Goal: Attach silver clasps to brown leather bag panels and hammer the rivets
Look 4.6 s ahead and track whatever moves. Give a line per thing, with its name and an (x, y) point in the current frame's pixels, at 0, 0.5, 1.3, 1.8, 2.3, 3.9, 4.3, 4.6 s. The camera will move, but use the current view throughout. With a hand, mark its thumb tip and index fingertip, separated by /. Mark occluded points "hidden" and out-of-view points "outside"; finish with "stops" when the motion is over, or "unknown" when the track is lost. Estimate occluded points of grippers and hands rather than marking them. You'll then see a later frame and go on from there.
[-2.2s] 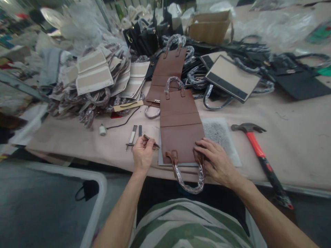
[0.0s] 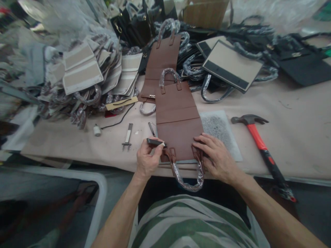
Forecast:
claw hammer with red and black handle: (263, 149) (263, 149) (263, 149) (263, 149) (263, 149) (288, 150) (259, 143) (253, 141)
flat dark metal chisel: (156, 143) (166, 150) (171, 156) (171, 154) (174, 150) (179, 145) (177, 145) (176, 145)
left hand: (162, 145)/(159, 140) (172, 149)/(173, 147) (178, 154)/(179, 152) (178, 153)/(180, 151) (180, 150)/(181, 149) stops
right hand: (204, 156)/(193, 145) (203, 155)/(193, 146) (204, 155)/(192, 146) (204, 155)/(193, 146) (204, 155)/(193, 146) (281, 158)/(279, 164) (253, 141)/(255, 152) (241, 137)/(240, 132)

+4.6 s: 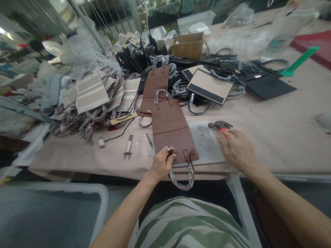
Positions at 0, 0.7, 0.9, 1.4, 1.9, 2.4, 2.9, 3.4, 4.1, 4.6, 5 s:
claw hammer with red and black handle: (231, 144) (234, 149) (234, 149) (234, 149) (234, 149) (234, 149) (234, 149) (234, 149) (235, 148) (244, 139) outside
right hand: (219, 140)/(219, 137) (184, 155)/(181, 148) (184, 155)/(182, 148) (184, 155)/(181, 148) (185, 154)/(182, 148) (184, 155)/(182, 148) (185, 154)/(182, 148) (185, 154)/(182, 148) (227, 148)/(229, 146) (227, 144)/(231, 152) (253, 132)/(252, 143)

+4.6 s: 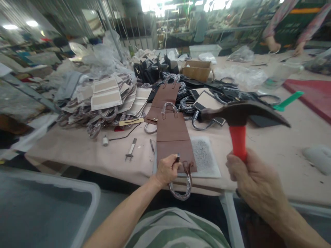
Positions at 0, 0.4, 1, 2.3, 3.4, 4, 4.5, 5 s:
claw hammer with red and black handle: (240, 157) (297, 149) (226, 161) (222, 162) (222, 162) (223, 163) (225, 158) (229, 161)
thin round metal punch: (152, 146) (152, 146) (152, 146) (152, 146) (171, 157) (176, 159) stops
flat dark metal chisel: (177, 159) (178, 159) (177, 160) hidden (139, 149) stops
left hand: (177, 163)/(179, 163) (177, 163)/(179, 162) (177, 163)/(179, 162) (152, 145)/(150, 146) (174, 156)/(173, 158) (177, 161)/(179, 163) stops
right hand: (226, 159)/(228, 167) (247, 151)/(246, 161) (222, 158)/(224, 163) (184, 164)/(182, 154) (184, 164)/(182, 154) (219, 164)/(222, 165) (215, 161)/(219, 168) unknown

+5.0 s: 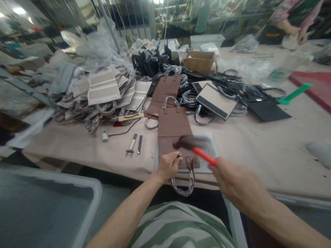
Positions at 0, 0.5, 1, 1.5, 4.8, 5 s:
thin round metal punch: (179, 155) (180, 155) (174, 150) (143, 139) (144, 146) (144, 146)
left hand: (180, 157)/(181, 159) (180, 157)/(182, 158) (176, 150)/(177, 153) (147, 139)/(146, 138) (173, 132)/(171, 130) (161, 122)/(160, 118)

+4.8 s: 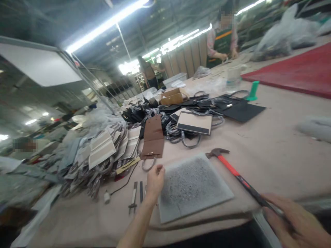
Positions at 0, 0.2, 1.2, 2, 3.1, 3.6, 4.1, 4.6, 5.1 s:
brown leather bag panel with silver clasp: (153, 138) (153, 138) (157, 165) (172, 182) (171, 180) (174, 180) (176, 181) (170, 169) (171, 172)
left hand: (164, 168)/(162, 166) (153, 160)/(151, 157) (174, 197)/(176, 203) outside outside/(192, 247) (156, 169)/(155, 166) (158, 148)/(155, 148) (148, 134)/(148, 136) (155, 178)/(154, 171)

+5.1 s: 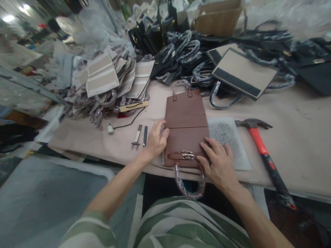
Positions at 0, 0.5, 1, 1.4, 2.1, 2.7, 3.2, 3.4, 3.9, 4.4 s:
two-pronged metal punch: (137, 137) (137, 137) (137, 132) (135, 134) (158, 150) (158, 156) (159, 156) (160, 158) (157, 160) (162, 155)
left hand: (167, 129)/(168, 122) (182, 150)/(179, 138) (140, 136)/(136, 135) (139, 135)/(135, 135) (166, 154)/(163, 150) (167, 157)/(166, 153) (168, 158)/(168, 154) (169, 157)/(168, 154) (166, 159)/(166, 156) (170, 155)/(171, 153)
right hand: (199, 154)/(200, 145) (195, 154)/(196, 143) stops

